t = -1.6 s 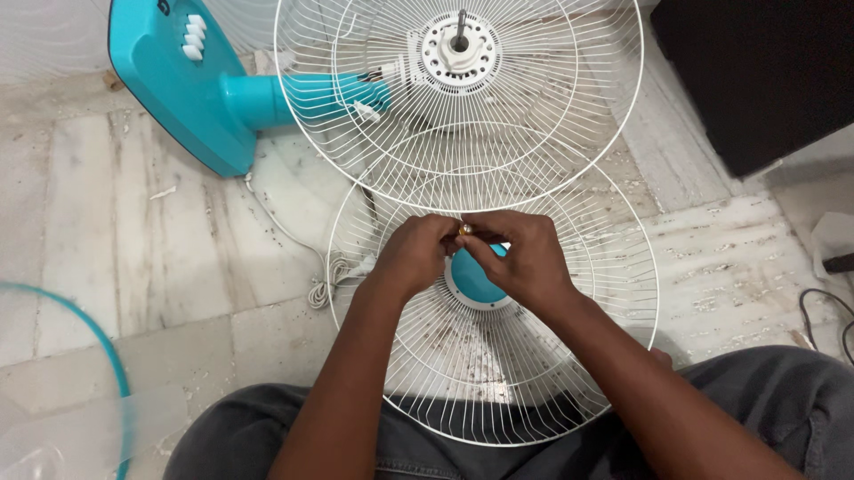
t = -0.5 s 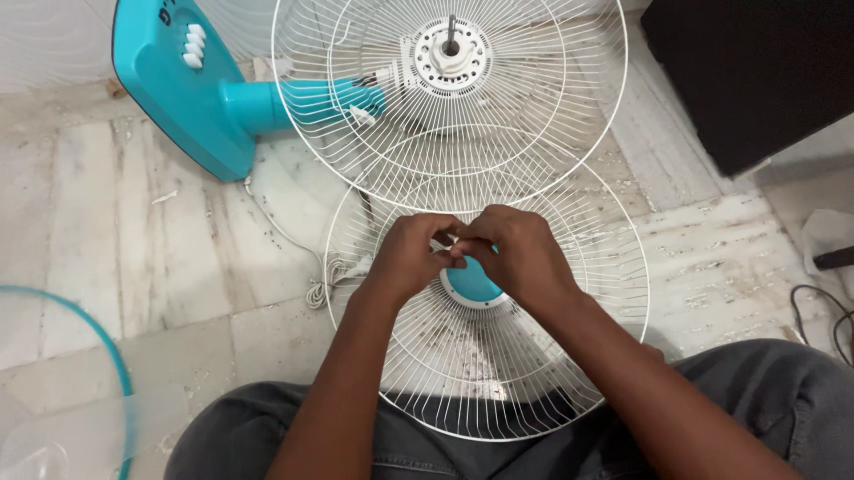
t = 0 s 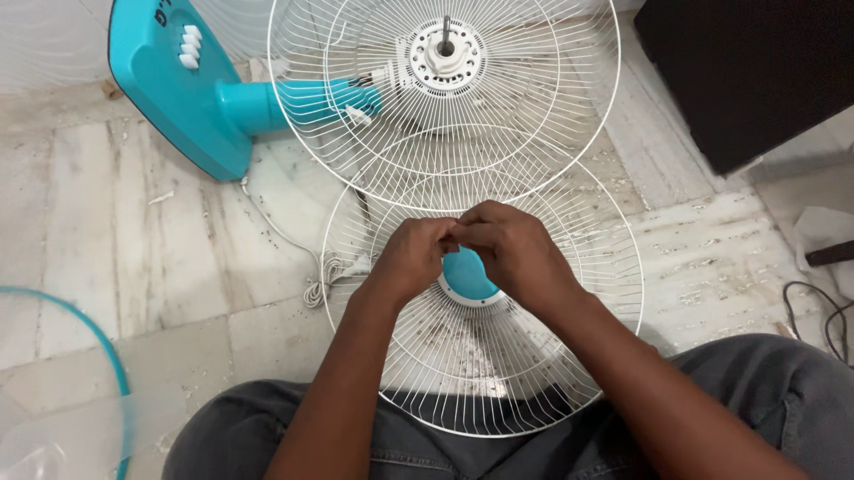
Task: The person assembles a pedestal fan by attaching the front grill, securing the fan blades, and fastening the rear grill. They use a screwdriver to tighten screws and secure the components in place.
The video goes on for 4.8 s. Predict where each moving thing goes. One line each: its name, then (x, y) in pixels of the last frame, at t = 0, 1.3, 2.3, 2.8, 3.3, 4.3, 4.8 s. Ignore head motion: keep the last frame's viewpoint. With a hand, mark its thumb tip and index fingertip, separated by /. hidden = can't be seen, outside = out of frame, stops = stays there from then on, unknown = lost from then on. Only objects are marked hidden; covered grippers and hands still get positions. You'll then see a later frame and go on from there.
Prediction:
yellow-handled screwdriver: hidden (460, 235) (461, 234) hidden hidden (464, 238) (376, 265)
left hand: (443, 244)/(461, 237) (450, 244)/(455, 240) (452, 242)/(458, 243) (461, 250)/(454, 239) (461, 246)/(448, 244) (454, 242)/(458, 225) (333, 294)/(336, 281)
right hand: (466, 243)/(450, 233) (457, 252)/(458, 239) (458, 243)/(461, 238) (467, 250)/(456, 244) (468, 246)/(458, 240) (473, 251)/(471, 240) (369, 260)/(366, 243)

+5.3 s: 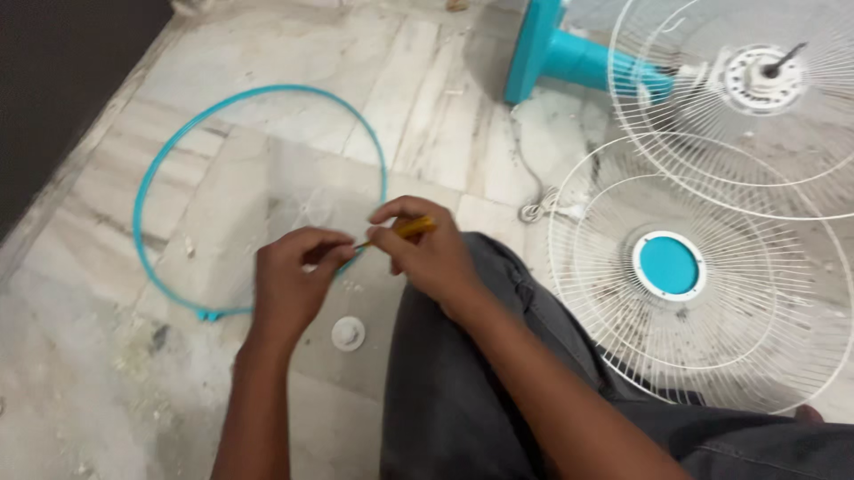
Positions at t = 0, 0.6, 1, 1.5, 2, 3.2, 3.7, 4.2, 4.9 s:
yellow-handled screwdriver: (404, 231) (330, 315) (345, 291) (716, 252) (833, 267) (751, 255) (744, 259) (732, 261) (705, 273)
small metal screw: hidden hidden hidden (633, 246) (755, 261) (695, 258) (692, 268) hidden hidden
left hand: (351, 250)/(347, 241) (284, 353)/(278, 348) (294, 304)/(288, 301) (617, 256)/(611, 248) (753, 260)/(740, 262) (697, 255)/(684, 260) (695, 260)/(679, 270) (667, 256)/(667, 254) (661, 285)/(664, 286)
right hand: (372, 231)/(372, 223) (301, 313)/(301, 320) (320, 296)/(315, 281) (641, 255)/(670, 252) (766, 262)/(796, 270) (702, 263)/(719, 251) (701, 270)/(714, 258) (691, 270)/(706, 258) (687, 289)/(695, 271)

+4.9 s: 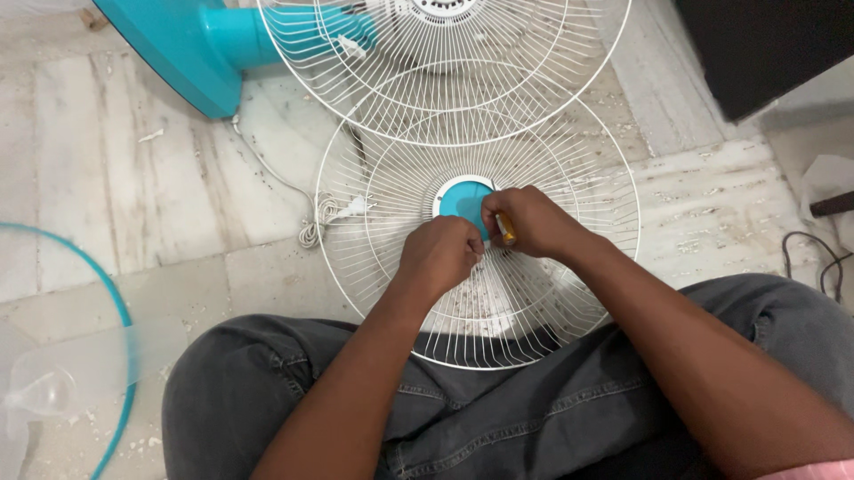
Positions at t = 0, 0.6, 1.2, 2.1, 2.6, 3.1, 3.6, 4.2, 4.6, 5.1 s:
yellow-handled screwdriver: (503, 225) (498, 228) (512, 200) (482, 227) (477, 229) (477, 229) (471, 228) (477, 216) (482, 220) (503, 189)
left hand: (473, 258)/(477, 257) (476, 256)/(473, 260) (471, 225)/(474, 235) (461, 244)/(463, 238) (461, 244)/(459, 238) (462, 244)/(460, 238) (459, 241)/(460, 233) (465, 237)/(465, 234) (467, 242)/(467, 239) (471, 243)/(473, 240)
right hand: (498, 247)/(494, 229) (493, 255)/(494, 233) (486, 227)/(500, 208) (486, 242)/(474, 223) (482, 242)/(472, 225) (483, 245)/(470, 225) (479, 240)/(470, 221) (471, 244)/(478, 216) (474, 244)/(479, 221) (481, 190)/(497, 173)

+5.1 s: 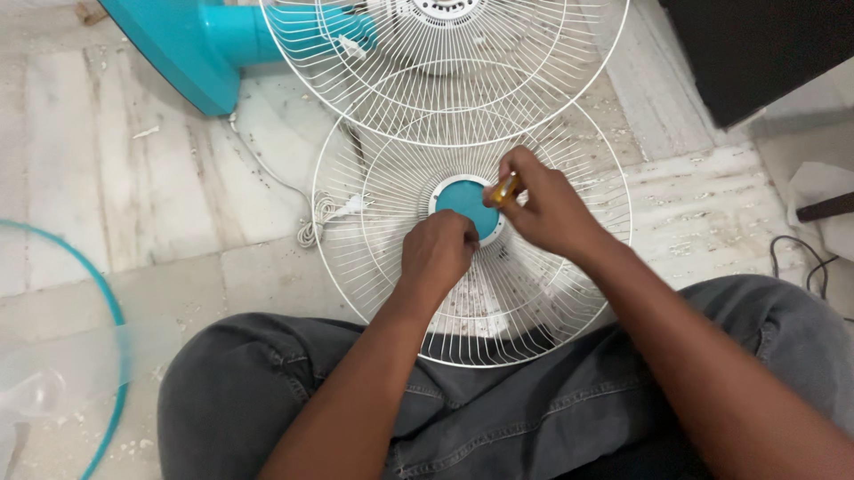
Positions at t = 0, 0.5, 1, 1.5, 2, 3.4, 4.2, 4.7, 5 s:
yellow-handled screwdriver: (504, 189) (526, 200) (517, 204) (509, 217) (509, 222) (502, 213) (501, 212) (497, 233) (499, 228)
left hand: (471, 244)/(473, 241) (471, 242)/(475, 238) (473, 240)/(474, 240) (468, 237)/(476, 239) (466, 236)/(476, 240) (488, 237)/(492, 218) (486, 225)/(495, 212) (459, 230)/(484, 217) (484, 235)/(507, 205)
right hand: (482, 190)/(499, 174) (500, 203)/(500, 193) (492, 223)/(508, 214) (500, 236)/(499, 222) (500, 238)/(496, 226) (476, 228)/(503, 227) (505, 213)/(497, 195) (505, 226)/(542, 233) (495, 201)/(533, 231)

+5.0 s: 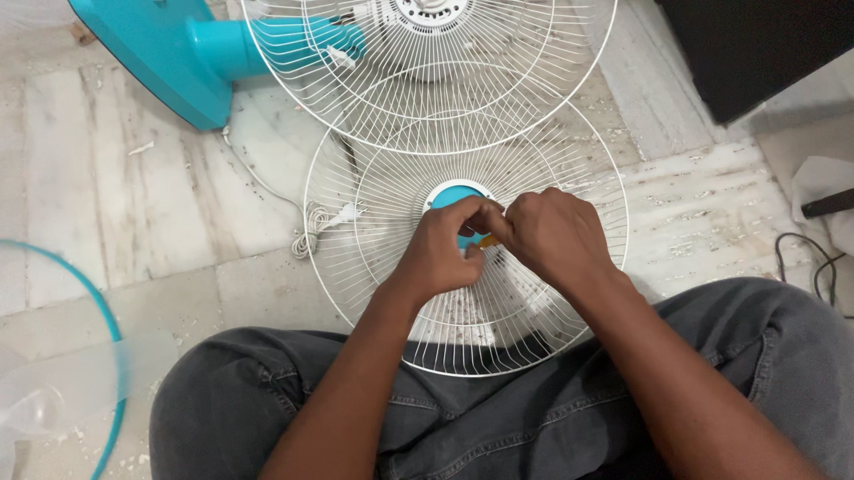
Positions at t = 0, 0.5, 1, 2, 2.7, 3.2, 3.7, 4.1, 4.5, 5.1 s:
yellow-handled screwdriver: (488, 240) (483, 232) (490, 234) (483, 234) (478, 228) (478, 228) (483, 217) (482, 198) (435, 211) (249, 408)
left hand: (473, 247)/(495, 216) (496, 242)/(492, 222) (483, 240)/(502, 222) (488, 233)/(489, 220) (490, 236)/(488, 225) (464, 234)/(475, 227) (470, 224)/(480, 211) (470, 220)/(469, 209) (416, 238)/(408, 224) (161, 471)/(163, 455)
right hand: (483, 213)/(522, 243) (482, 238)/(486, 221) (497, 225)/(515, 228) (491, 227)/(498, 224) (489, 228)/(473, 221) (483, 230)/(476, 216) (480, 234)/(474, 201) (495, 187)/(493, 167) (471, 192)/(467, 174) (204, 422)/(206, 427)

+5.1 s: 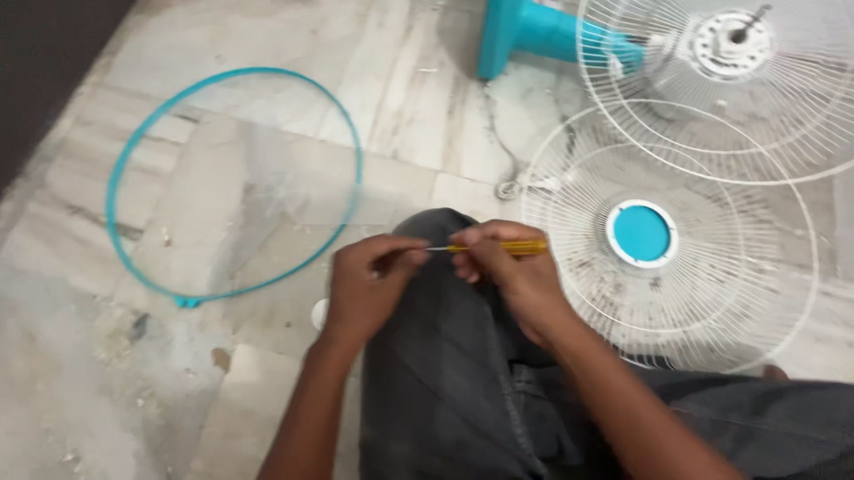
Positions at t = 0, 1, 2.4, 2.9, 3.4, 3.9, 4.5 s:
yellow-handled screwdriver: (496, 247) (337, 309) (734, 197) (752, 206) (722, 208) (709, 207) (707, 205)
small metal screw: hidden hidden (694, 198) (701, 211) (686, 219) (679, 220) hidden
left hand: (420, 255)/(421, 247) (280, 322)/(280, 323) (703, 207)/(707, 191) (699, 220)/(703, 204) (662, 246)/(687, 211) (658, 247)/(679, 211) (659, 247)/(679, 213)
right hand: (470, 237)/(457, 245) (303, 317)/(299, 297) (696, 214)/(693, 214) (702, 216)/(705, 213) (696, 223)/(694, 221) (686, 224)/(688, 219) (683, 225)/(689, 217)

